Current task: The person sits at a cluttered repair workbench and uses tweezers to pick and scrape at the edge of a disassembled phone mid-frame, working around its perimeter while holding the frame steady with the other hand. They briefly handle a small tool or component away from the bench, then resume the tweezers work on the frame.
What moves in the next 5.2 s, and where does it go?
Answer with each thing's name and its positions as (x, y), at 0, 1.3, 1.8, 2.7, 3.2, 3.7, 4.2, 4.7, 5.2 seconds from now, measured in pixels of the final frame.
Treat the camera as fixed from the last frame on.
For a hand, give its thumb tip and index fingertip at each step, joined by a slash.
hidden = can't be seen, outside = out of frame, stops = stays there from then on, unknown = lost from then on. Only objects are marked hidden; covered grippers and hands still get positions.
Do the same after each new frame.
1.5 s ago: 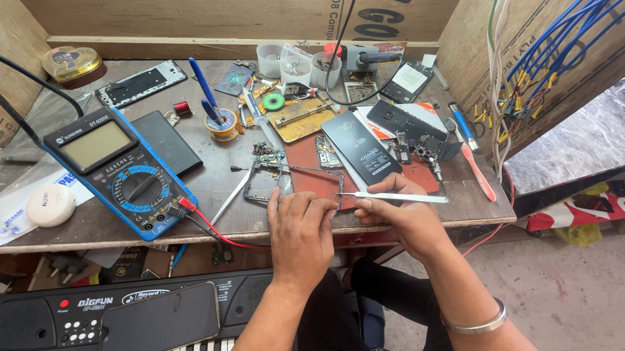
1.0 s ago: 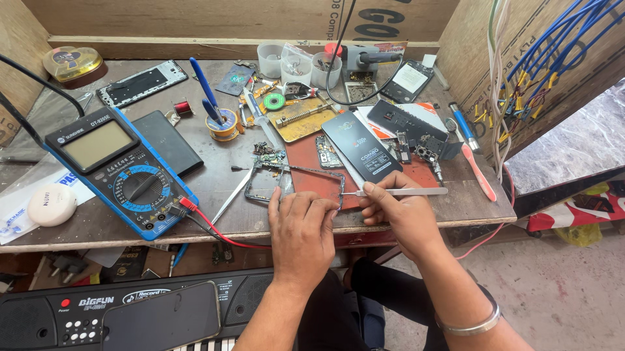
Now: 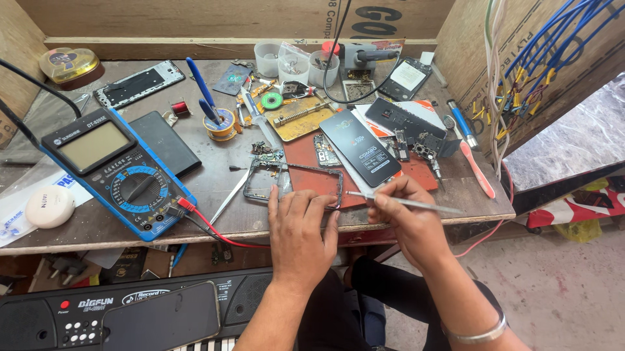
metal tweezers: (405, 202) (416, 312) (436, 306) (427, 282) (417, 286) (443, 270) (418, 238) (385, 218) (388, 211)
left hand: (336, 214)/(331, 199) (359, 276)/(347, 277) (363, 280)/(349, 283) (368, 267)/(358, 263) (348, 264)/(347, 260) (359, 289)/(359, 280) (327, 215)/(321, 195) (319, 216)/(329, 204) (319, 220)/(333, 205)
right hand: (381, 197)/(381, 194) (387, 297)/(404, 297) (402, 297)/(413, 293) (392, 278)/(396, 265) (373, 281)/(378, 273) (403, 260)/(408, 252) (381, 227)/(377, 215) (352, 207)/(354, 199) (350, 202)/(351, 201)

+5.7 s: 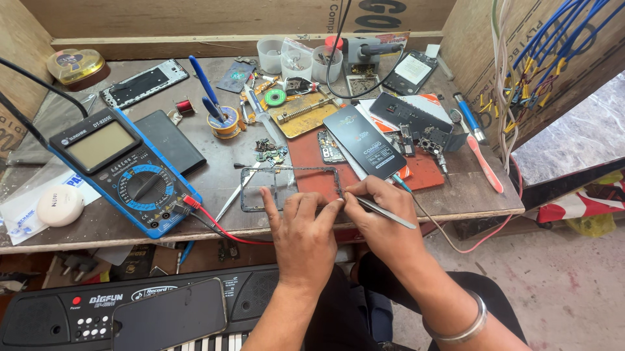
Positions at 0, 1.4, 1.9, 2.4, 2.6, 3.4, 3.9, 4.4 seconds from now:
metal tweezers: (379, 211) (396, 204) (390, 212) stops
right hand: (347, 197)/(352, 192) (362, 194)/(361, 193) (355, 198)/(357, 192) stops

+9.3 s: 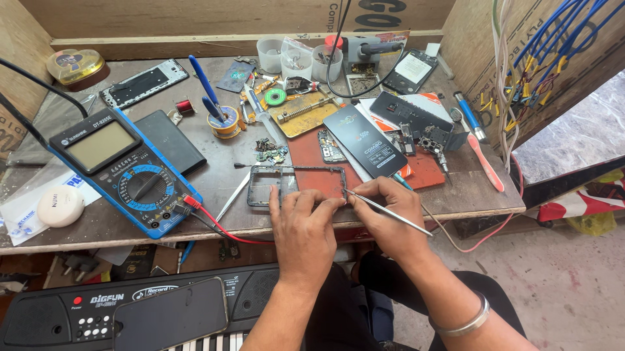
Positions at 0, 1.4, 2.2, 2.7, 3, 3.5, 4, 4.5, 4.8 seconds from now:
metal tweezers: (389, 213) (397, 188) (403, 186) (423, 244) (432, 259) (433, 265) (446, 242) (398, 205) (392, 199)
left hand: (329, 210)/(340, 201) (338, 211)/(339, 195) (338, 211)/(342, 198) (351, 225)/(347, 210) (360, 254)/(360, 246) (355, 273)/(352, 267) (347, 229)/(342, 221) (336, 208)/(339, 195) (330, 208)/(343, 196)
right hand: (353, 198)/(358, 194) (358, 176)/(367, 191) (365, 174)/(371, 188) (378, 235)/(386, 224) (384, 253)/(390, 243) (394, 265)/(398, 257) (403, 233)/(406, 232) (364, 194)/(364, 191) (360, 189)/(360, 188)

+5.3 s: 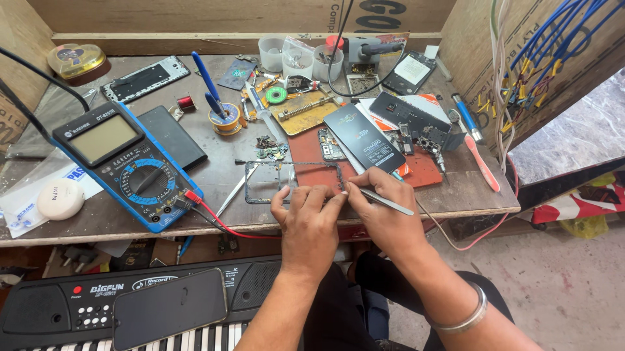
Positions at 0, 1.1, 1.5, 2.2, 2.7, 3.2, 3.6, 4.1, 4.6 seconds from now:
metal tweezers: (380, 200) (388, 197) (391, 197) (383, 201) (389, 202) stops
right hand: (348, 185)/(354, 183) (354, 187)/(356, 188) (355, 185)/(357, 188) (355, 193)/(353, 182) stops

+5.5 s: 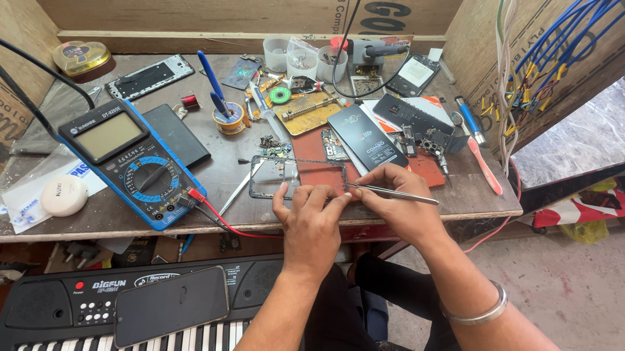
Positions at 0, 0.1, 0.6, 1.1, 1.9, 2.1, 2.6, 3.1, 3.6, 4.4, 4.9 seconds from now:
metal tweezers: (393, 193) (391, 193) (398, 189) (408, 190) (396, 202) (393, 201) (383, 187) (384, 198) (391, 196) (398, 192) (393, 184)
right hand: (356, 191)/(360, 187) (357, 191)/(361, 187) (360, 184)/(368, 189) (376, 182)/(382, 184) (361, 189)/(360, 192) (359, 189)/(361, 190) (349, 176)/(355, 179) (353, 180)/(359, 182) (357, 180)/(358, 183) (361, 189)/(362, 181) (356, 184)/(358, 181)

